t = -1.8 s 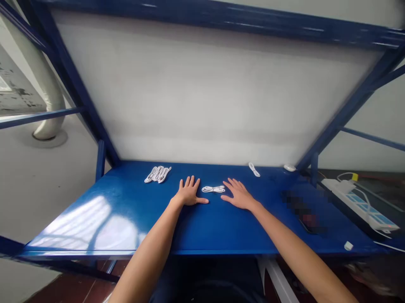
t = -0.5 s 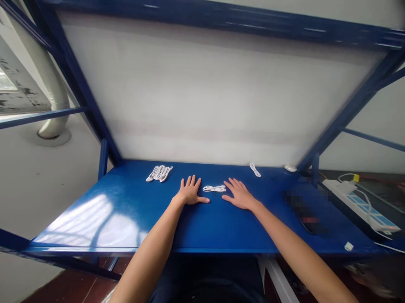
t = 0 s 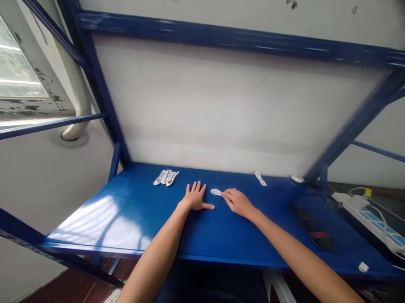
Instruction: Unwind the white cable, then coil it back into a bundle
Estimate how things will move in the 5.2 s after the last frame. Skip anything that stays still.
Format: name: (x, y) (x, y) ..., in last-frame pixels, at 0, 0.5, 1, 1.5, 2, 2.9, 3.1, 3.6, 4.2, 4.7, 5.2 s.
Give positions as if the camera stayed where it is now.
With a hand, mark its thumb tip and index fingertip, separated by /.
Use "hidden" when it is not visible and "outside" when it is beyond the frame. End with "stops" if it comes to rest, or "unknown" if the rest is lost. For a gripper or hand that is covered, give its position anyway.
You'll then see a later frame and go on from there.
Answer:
white bundled cable: (220, 194) (253, 176) stops
white bundled cable: (172, 178) (172, 178) (175, 176) (206, 183) (214, 187) (214, 189) (215, 189) stops
right hand: (226, 198)/(219, 194) (253, 180)/(253, 178) (254, 183)/(255, 182) (248, 183)/(247, 181) (221, 186)/(219, 186) (221, 191)/(218, 191) (224, 188)/(221, 186) (227, 186)/(224, 184) (239, 190)/(238, 191) (257, 195)/(256, 195) (263, 195)/(263, 194)

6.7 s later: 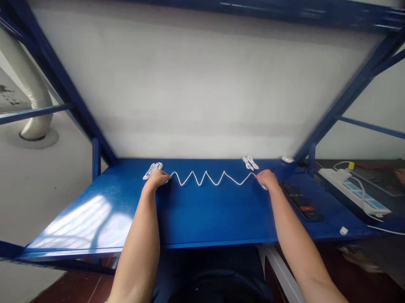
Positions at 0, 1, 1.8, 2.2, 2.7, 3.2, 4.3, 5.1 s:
left hand: (171, 177)/(169, 180) (203, 182)/(202, 187) (207, 192)/(204, 190) (206, 190)/(206, 190) (205, 184)/(207, 183) (203, 177)/(205, 177) (218, 186)/(211, 183) (214, 180)/(209, 185)
right hand: (255, 178)/(256, 177) (210, 184)/(213, 190) (213, 186)/(218, 188) (214, 182)/(212, 175) (215, 179)/(214, 178) (208, 178)/(208, 180) (214, 169)/(215, 180) (253, 160)/(251, 160)

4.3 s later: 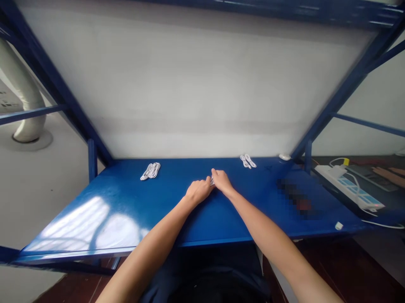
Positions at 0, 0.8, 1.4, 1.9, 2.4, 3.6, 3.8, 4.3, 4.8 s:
right hand: (211, 169)/(212, 179) (250, 158)/(248, 158) (269, 172)/(271, 171) (276, 169)/(275, 167) (279, 162)/(278, 163) (212, 172)/(211, 171) (212, 171)/(211, 171) (215, 173)/(212, 174) (209, 174)/(206, 175)

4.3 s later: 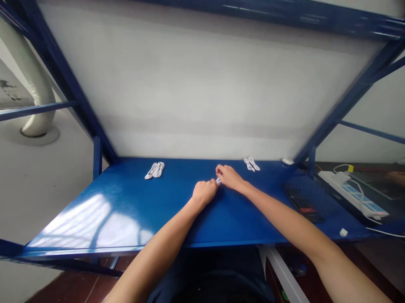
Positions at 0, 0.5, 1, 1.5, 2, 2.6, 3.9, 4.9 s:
left hand: (217, 184)/(212, 186) (214, 181)/(210, 179) (212, 181)/(209, 184) (214, 176)/(212, 186) (212, 172)/(210, 181) (214, 177)/(212, 184) stops
right hand: (220, 174)/(217, 175) (214, 175)/(211, 176) (215, 178)/(210, 181) (216, 179)/(212, 181) (215, 181)/(211, 183) (215, 180)/(215, 184) (216, 182)/(215, 184) (217, 182)/(218, 184)

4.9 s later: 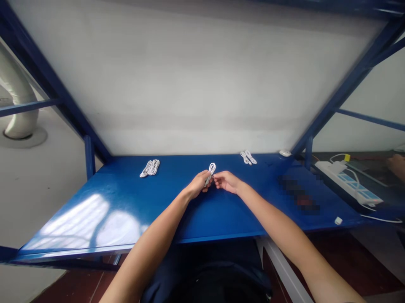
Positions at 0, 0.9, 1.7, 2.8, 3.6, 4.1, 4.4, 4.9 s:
left hand: (212, 172)/(212, 177) (211, 172)/(209, 176) (211, 172)/(209, 178) (208, 178)/(208, 175) (205, 181)/(200, 167) unknown
right hand: (213, 177)/(214, 179) (213, 177)/(210, 178) (210, 177)/(212, 178) (217, 173)/(214, 173) (219, 180)/(219, 166) (218, 183)/(218, 168) unknown

